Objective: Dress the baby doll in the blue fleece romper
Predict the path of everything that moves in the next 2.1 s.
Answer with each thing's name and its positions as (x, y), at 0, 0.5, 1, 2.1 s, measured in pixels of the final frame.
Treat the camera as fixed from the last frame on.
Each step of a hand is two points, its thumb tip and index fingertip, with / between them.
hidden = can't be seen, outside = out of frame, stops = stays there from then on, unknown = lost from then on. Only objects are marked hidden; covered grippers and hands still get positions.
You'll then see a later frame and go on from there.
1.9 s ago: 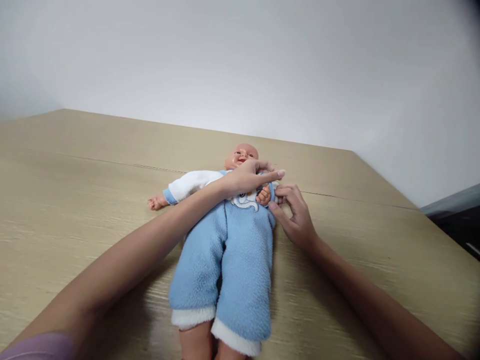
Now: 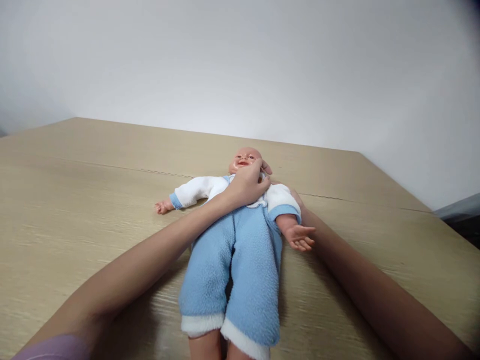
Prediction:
left hand: (266, 179)/(270, 174) (268, 187)/(272, 185) (271, 187)/(267, 182) (285, 215)/(274, 215)

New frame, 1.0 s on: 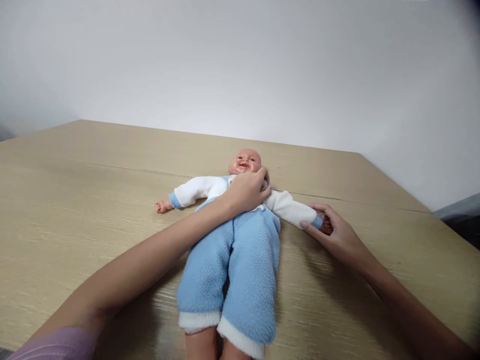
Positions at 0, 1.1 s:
left hand: (269, 187)/(265, 182) (282, 214)/(272, 214)
right hand: (301, 222)/(306, 210) (280, 212)/(275, 215)

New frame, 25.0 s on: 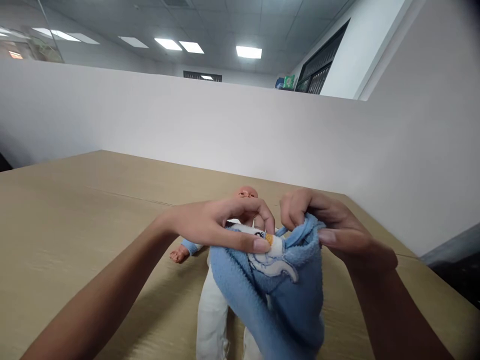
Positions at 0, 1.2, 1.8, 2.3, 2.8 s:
blue fleece romper: (274, 283) (256, 250) (257, 243) (258, 248) (260, 242)
left hand: (269, 255)/(273, 237) (258, 190)/(257, 183) (258, 203)/(252, 200) (258, 216)/(269, 194) (254, 225)/(267, 201)
right hand: (319, 242)/(307, 232) (274, 236)/(260, 213) (295, 220)/(280, 204) (293, 246)/(255, 216) (295, 222)/(308, 193)

